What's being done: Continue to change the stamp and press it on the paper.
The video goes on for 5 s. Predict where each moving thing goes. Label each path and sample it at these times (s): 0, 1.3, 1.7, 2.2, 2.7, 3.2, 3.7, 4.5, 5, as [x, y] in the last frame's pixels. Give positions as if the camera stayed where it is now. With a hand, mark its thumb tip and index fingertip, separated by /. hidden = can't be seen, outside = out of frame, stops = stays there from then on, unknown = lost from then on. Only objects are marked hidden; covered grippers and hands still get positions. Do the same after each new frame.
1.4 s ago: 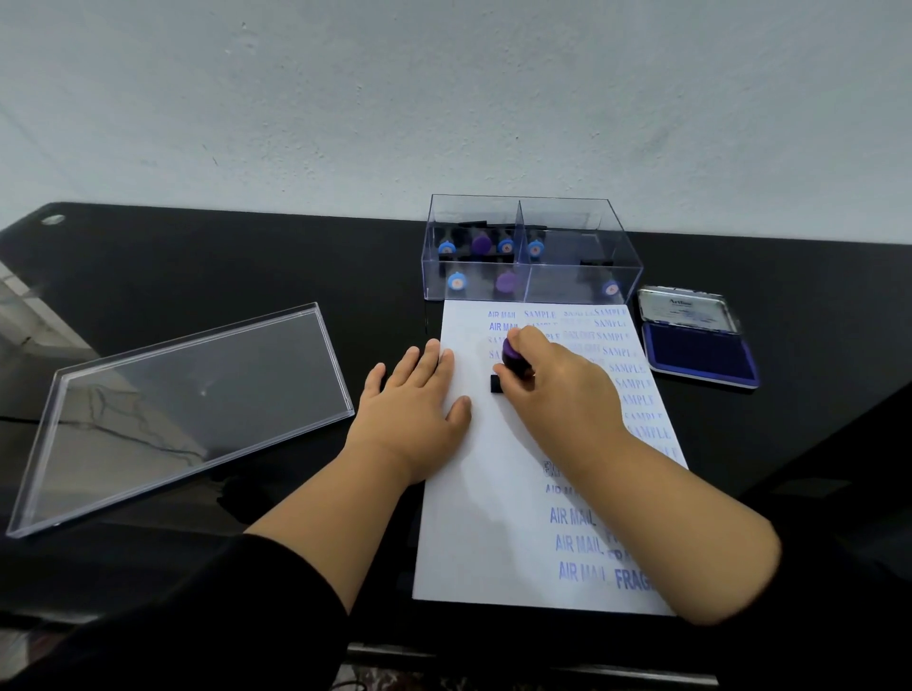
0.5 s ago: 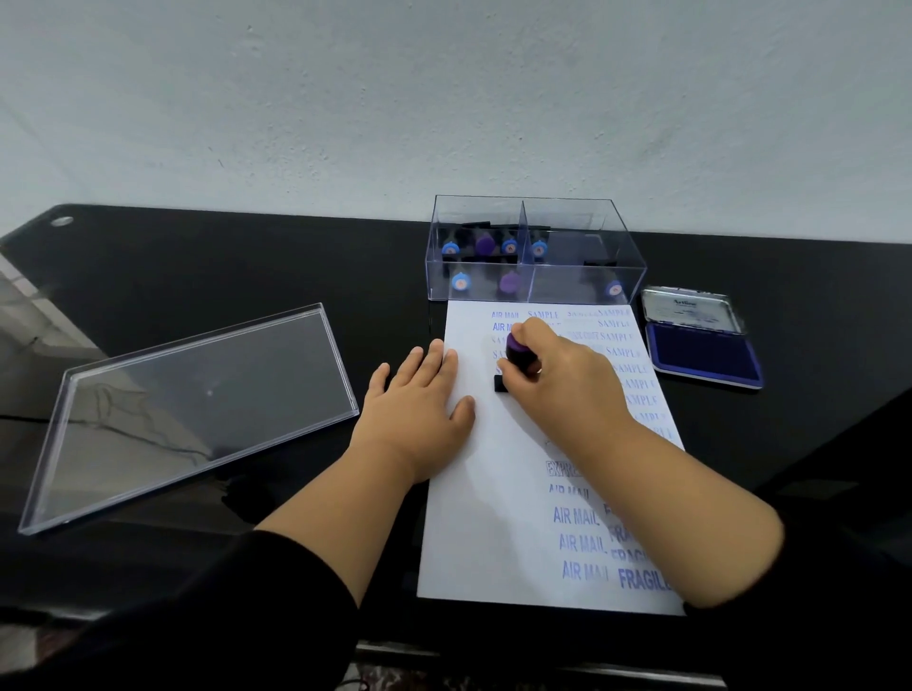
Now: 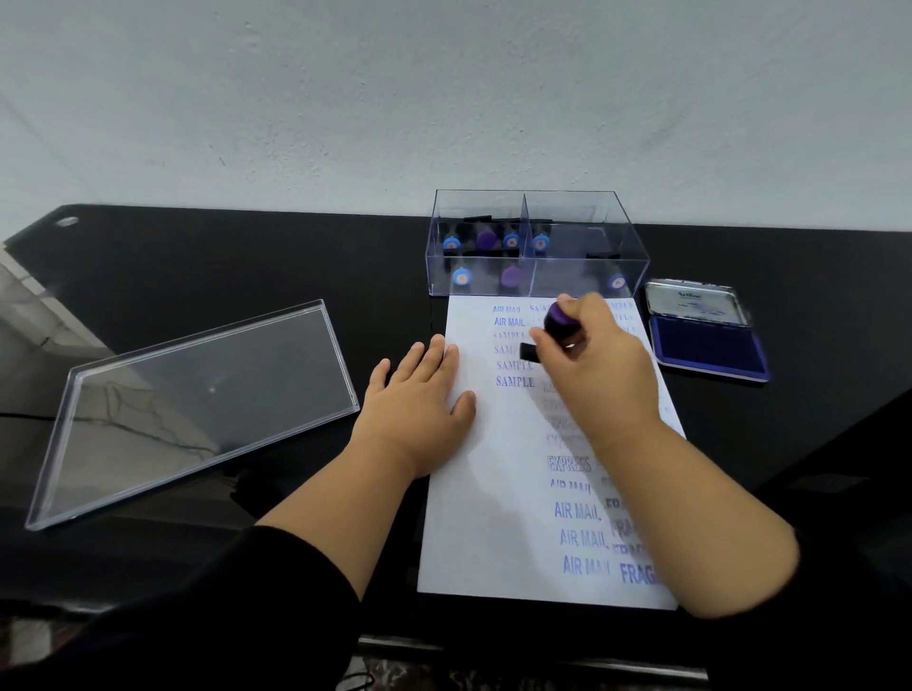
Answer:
purple-handled rubber stamp: [557, 333] [602, 303] [632, 186] [584, 188] [573, 209] [568, 233] stops
blue-handled rubber stamp: [614, 276] [614, 276] [614, 276] [614, 276] [614, 276] [614, 276] [614, 276] [654, 259] [686, 245]
left hand: [464, 383]/[451, 333] [463, 375]/[452, 336] [523, 259]/[526, 220] [517, 229]/[513, 202] [520, 230]/[517, 202] [520, 229]/[518, 201] [518, 230]/[518, 203] [513, 230]/[514, 205] [503, 289]/[495, 247]
right hand: [536, 326]/[552, 306] [575, 304]/[594, 267] [608, 192]/[613, 155] [576, 192]/[575, 173] [556, 224]/[563, 214] [551, 224]/[560, 231] [578, 222]/[595, 242] [573, 232]/[584, 236] [663, 252]/[659, 231]

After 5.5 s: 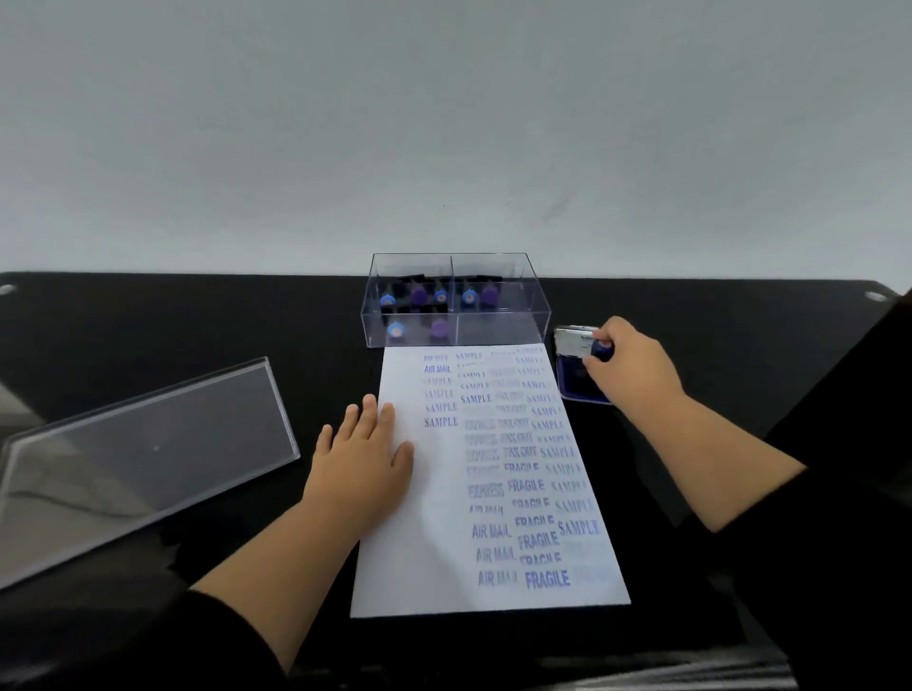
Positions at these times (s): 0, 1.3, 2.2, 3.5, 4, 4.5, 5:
blue-handled rubber stamp: [598, 352] [631, 430] [513, 406] [441, 418] [489, 399] stops
open blue ink pad: [584, 365] [608, 437] [602, 448] stops
left hand: [403, 433]/[383, 392] [404, 462]/[387, 416] [397, 447]/[382, 406] stops
right hand: [589, 353]/[597, 344] [630, 432]/[629, 405] [503, 400]/[509, 371] [431, 417]/[433, 393] [476, 396]/[485, 371] stops

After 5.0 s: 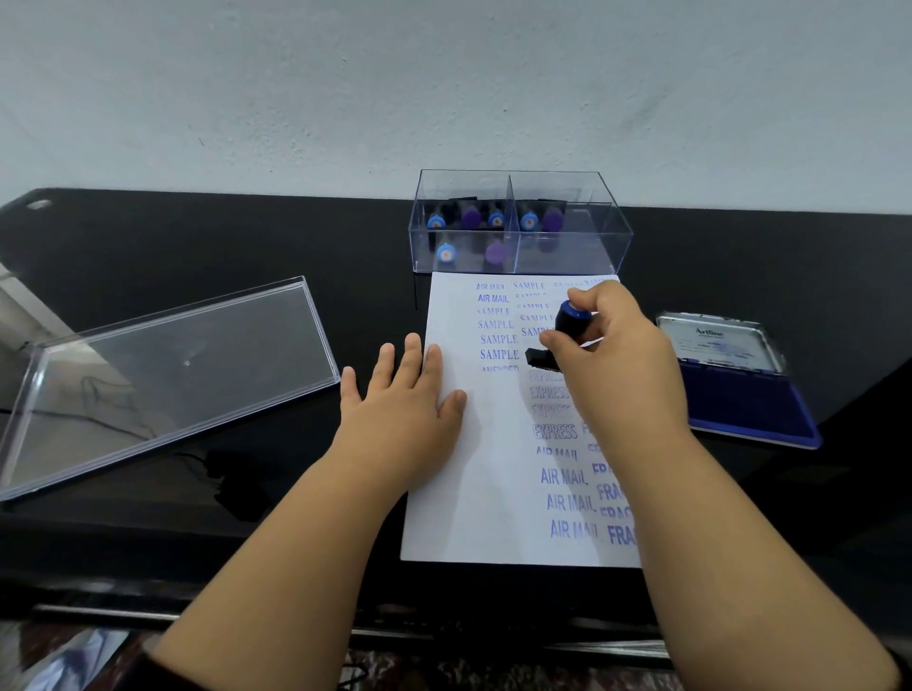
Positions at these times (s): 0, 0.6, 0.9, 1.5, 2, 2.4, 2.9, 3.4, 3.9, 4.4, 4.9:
blue-handled rubber stamp: [567, 329] [703, 345] [753, 365] [749, 367] [681, 341] [582, 338] [513, 349] [507, 358] [553, 328] [583, 330] [583, 332]
right hand: [550, 323]/[563, 294] [692, 339]/[703, 312] [736, 364]/[749, 342] [740, 366]/[751, 346] [671, 333]/[682, 312] [568, 334]/[575, 317] [498, 347]/[503, 329] [497, 354]/[497, 334] [535, 326]/[545, 301] [565, 322]/[580, 296] [566, 326]/[581, 298]

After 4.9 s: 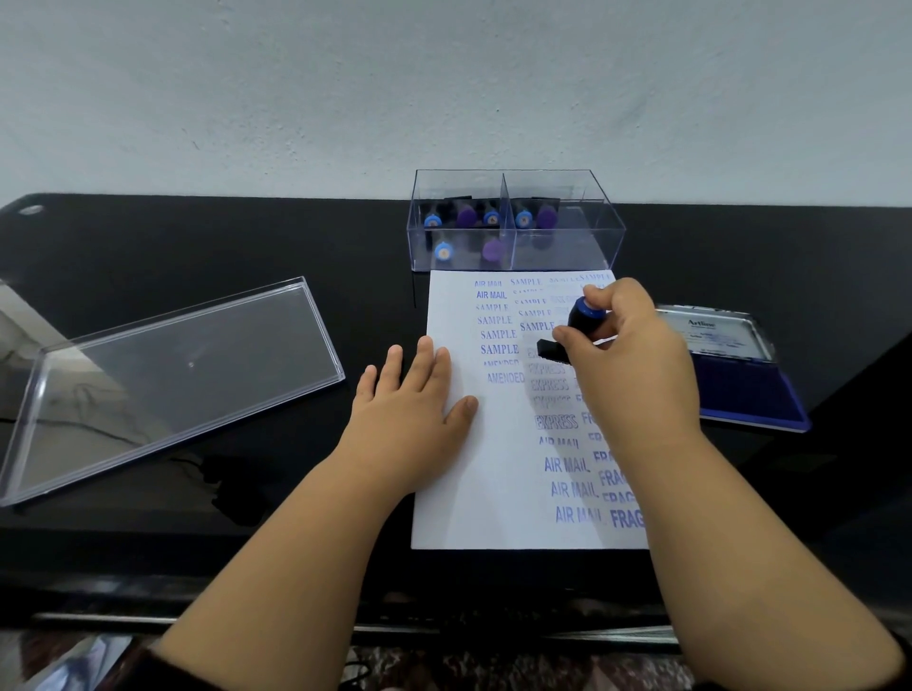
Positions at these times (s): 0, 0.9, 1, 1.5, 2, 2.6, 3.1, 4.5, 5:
blue-handled rubber stamp: [581, 325] [687, 337] [709, 341] [729, 357] [727, 362] [712, 349] [568, 354] [508, 367] [592, 346]
left hand: [465, 388]/[440, 336] [463, 395]/[438, 345] [463, 396]/[437, 345] [460, 400]/[436, 347] stops
right hand: [564, 319]/[578, 292] [671, 332]/[687, 313] [692, 339]/[707, 324] [718, 355]/[725, 333] [720, 358]/[725, 341] [704, 346]/[709, 327] [556, 353]/[561, 328] [498, 366]/[499, 343] [581, 343]/[590, 312]

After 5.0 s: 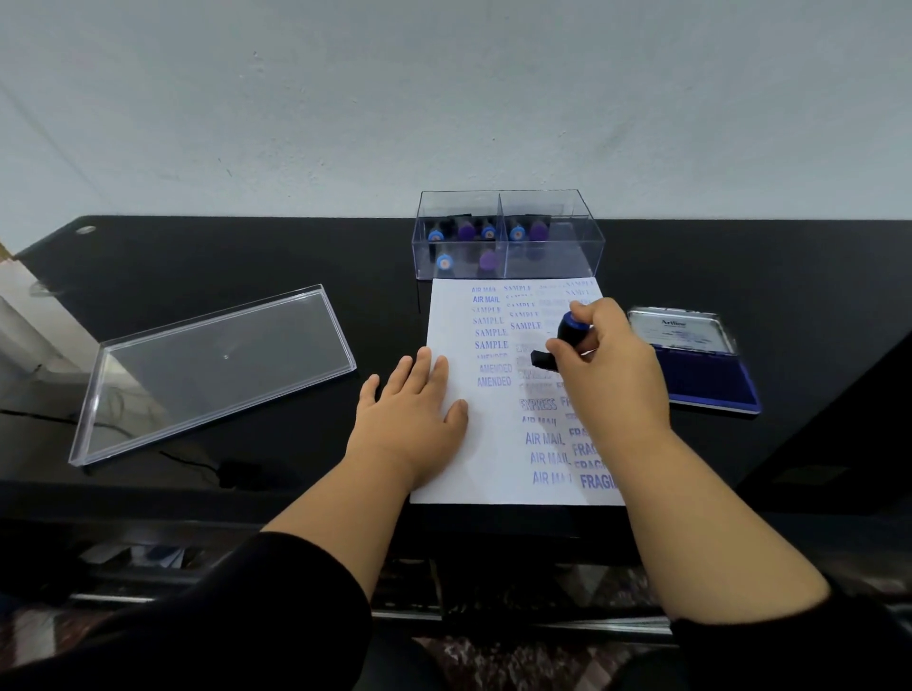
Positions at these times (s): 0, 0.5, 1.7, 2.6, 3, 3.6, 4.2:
blue-handled rubber stamp: [567, 338] [576, 339] [696, 346] [696, 357] [697, 355] [588, 343] [507, 362]
right hand: [558, 335]/[566, 309] [564, 334]/[575, 308] [688, 344]/[698, 326] [692, 357]/[692, 339] [694, 354]/[696, 340] [578, 342]/[583, 317] [495, 363]/[498, 343]

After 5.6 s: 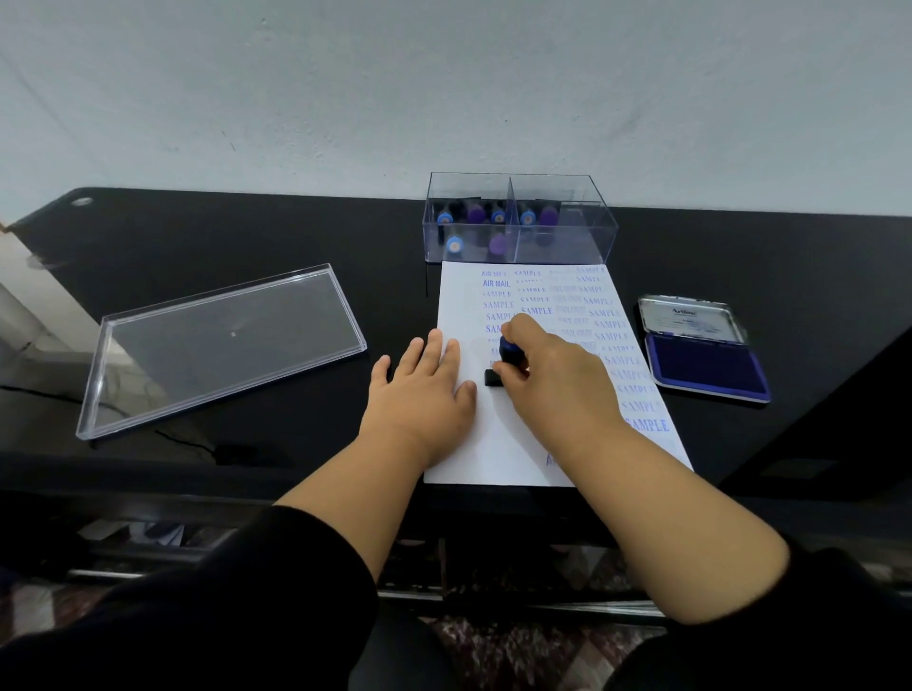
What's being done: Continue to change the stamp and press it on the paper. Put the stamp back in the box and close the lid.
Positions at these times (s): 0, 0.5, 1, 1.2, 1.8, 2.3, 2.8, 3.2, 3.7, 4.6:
blue-handled rubber stamp: [510, 358] [510, 357] [516, 351] [555, 330] [581, 323] [584, 312] [603, 214] [609, 156] [570, 189] [576, 205]
left hand: [464, 372]/[451, 332] [464, 372]/[450, 332] [463, 373]/[450, 332] [463, 372]/[451, 330] [464, 372]/[452, 331] [460, 370]/[451, 332] [509, 274]/[509, 251] [521, 194]/[514, 170] [516, 205]/[513, 182] [516, 202]/[514, 180]
right hand: [498, 356]/[504, 345] [498, 354]/[505, 344] [503, 350]/[508, 333] [543, 329]/[553, 310] [569, 321]/[582, 280] [569, 315]/[580, 291] [591, 211]/[602, 197] [610, 149]/[598, 151] [584, 187]/[582, 189] [577, 206]/[559, 209]

